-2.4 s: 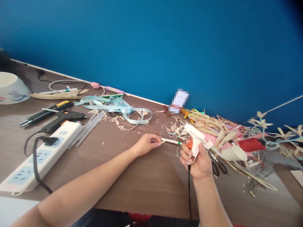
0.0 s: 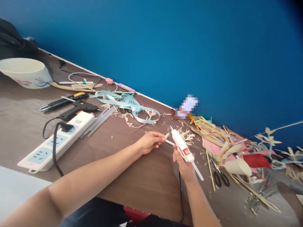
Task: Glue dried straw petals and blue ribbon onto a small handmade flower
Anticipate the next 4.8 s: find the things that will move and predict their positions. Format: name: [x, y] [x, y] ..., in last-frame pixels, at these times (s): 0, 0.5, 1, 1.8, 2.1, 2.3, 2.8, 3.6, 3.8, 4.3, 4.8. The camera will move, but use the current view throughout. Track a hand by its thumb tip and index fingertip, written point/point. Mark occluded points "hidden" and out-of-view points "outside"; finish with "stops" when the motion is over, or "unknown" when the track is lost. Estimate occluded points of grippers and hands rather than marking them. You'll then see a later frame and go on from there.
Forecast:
white hot glue gun: [182, 146] [174, 143] [171, 144] [189, 156] [175, 158] [175, 156] [172, 158] stops
small straw flower: [167, 136] [166, 139] [165, 136] [164, 130] [164, 129] [162, 125] [159, 120] [162, 125] stops
left hand: [167, 140]/[167, 138] [168, 141]/[166, 138] [168, 142]/[167, 140] [165, 135]/[163, 134] [165, 134]/[163, 132] [162, 130]/[161, 128] [160, 127]/[158, 125] [163, 130]/[162, 129] stops
right hand: [175, 151]/[173, 146] [168, 150]/[168, 145] [170, 149]/[169, 147] [191, 166]/[191, 154] [178, 167]/[177, 157] [176, 164]/[176, 155] [199, 160]/[197, 160] [192, 135]/[189, 135] [182, 130]/[178, 130] [182, 128]/[178, 129] [181, 122]/[179, 123]

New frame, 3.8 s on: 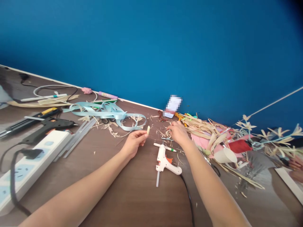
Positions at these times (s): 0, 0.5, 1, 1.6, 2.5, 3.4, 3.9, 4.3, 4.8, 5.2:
small straw flower: [148, 130] [148, 130] [148, 130] [149, 131] [149, 132] [152, 136] stops
dried straw petal: hidden hidden [170, 128] [164, 132] [151, 141] [155, 140] stops
left hand: [148, 135]/[148, 134] [149, 135]/[148, 134] [148, 135]/[148, 134] [149, 135]/[148, 135] [150, 137]/[149, 135] [153, 141]/[154, 139] stops
right hand: [170, 131]/[166, 131] [169, 128]/[166, 130] [167, 123]/[166, 124] [165, 126]/[165, 125] [153, 138]/[154, 137] [155, 139]/[155, 139] stops

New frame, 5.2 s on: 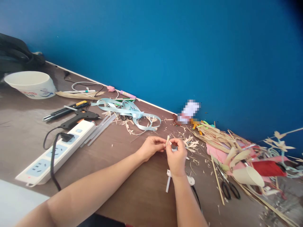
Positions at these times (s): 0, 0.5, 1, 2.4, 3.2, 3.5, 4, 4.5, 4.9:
right hand: [170, 143]/[170, 143] [171, 143]/[171, 144] [169, 144]/[169, 144] [167, 144]/[168, 143] [167, 144]/[167, 145] [167, 144]/[167, 145] [168, 144]/[169, 140] [183, 135]/[181, 136] [178, 133]/[179, 135]

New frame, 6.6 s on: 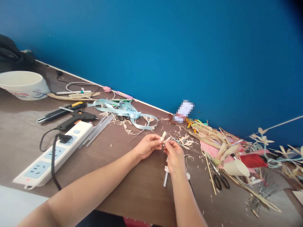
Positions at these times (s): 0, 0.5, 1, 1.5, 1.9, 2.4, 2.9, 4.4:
small straw flower: [163, 137] [169, 146] [168, 162] [167, 160] [166, 154] [166, 151] [168, 147] [167, 143]
dried straw petal: [168, 139] [174, 137] [165, 146] [164, 157] [161, 152] [161, 150] [164, 146] [164, 140]
left hand: [163, 141]/[162, 141] [167, 149]/[166, 149] [166, 164]/[167, 162] [165, 160]/[166, 159] [164, 156]/[167, 155] [163, 153]/[167, 154] [166, 148]/[166, 146] [165, 143]/[164, 142]
right hand: [166, 142]/[166, 143] [172, 139]/[173, 140] [169, 151]/[170, 152] [166, 157]/[166, 157] [165, 159]/[166, 154] [164, 153]/[166, 154] [166, 149]/[168, 149] [167, 144]/[166, 147]

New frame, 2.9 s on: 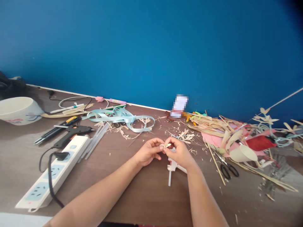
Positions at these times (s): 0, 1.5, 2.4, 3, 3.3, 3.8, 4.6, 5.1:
small straw flower: [166, 146] [164, 142] [163, 143] [163, 143] [162, 141] [165, 140] stops
dried straw petal: [162, 145] [161, 140] [160, 140] [159, 140] [159, 138] hidden hidden hidden
left hand: [164, 147]/[164, 145] [162, 143]/[162, 141] [161, 142]/[160, 144] [161, 143]/[160, 146] [160, 141]/[160, 143] [162, 143]/[163, 142] stops
right hand: [165, 148]/[166, 148] [164, 143]/[164, 146] [163, 145]/[163, 149] [162, 145]/[163, 149] [161, 144]/[161, 145] stops

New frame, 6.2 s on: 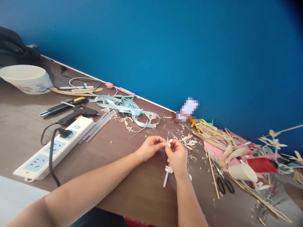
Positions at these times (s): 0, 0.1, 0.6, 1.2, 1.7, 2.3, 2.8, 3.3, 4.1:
small straw flower: [169, 143] [170, 142] [161, 131] [168, 141] [172, 151] [172, 152] [171, 153] [171, 147] [171, 148]
left hand: [167, 145]/[166, 146] [168, 144]/[167, 145] [161, 135]/[162, 135] [166, 143]/[165, 142] [170, 150]/[170, 150] [170, 152]/[171, 153] [170, 154]/[170, 154] [170, 149]/[169, 149] [170, 149]/[168, 150]
right hand: [166, 144]/[167, 146] [166, 143]/[167, 145] [176, 139]/[176, 141] [181, 167]/[180, 160] [173, 154]/[172, 152] [172, 155]/[171, 154] [171, 154]/[171, 156] [169, 150]/[172, 145] [168, 147]/[168, 150]

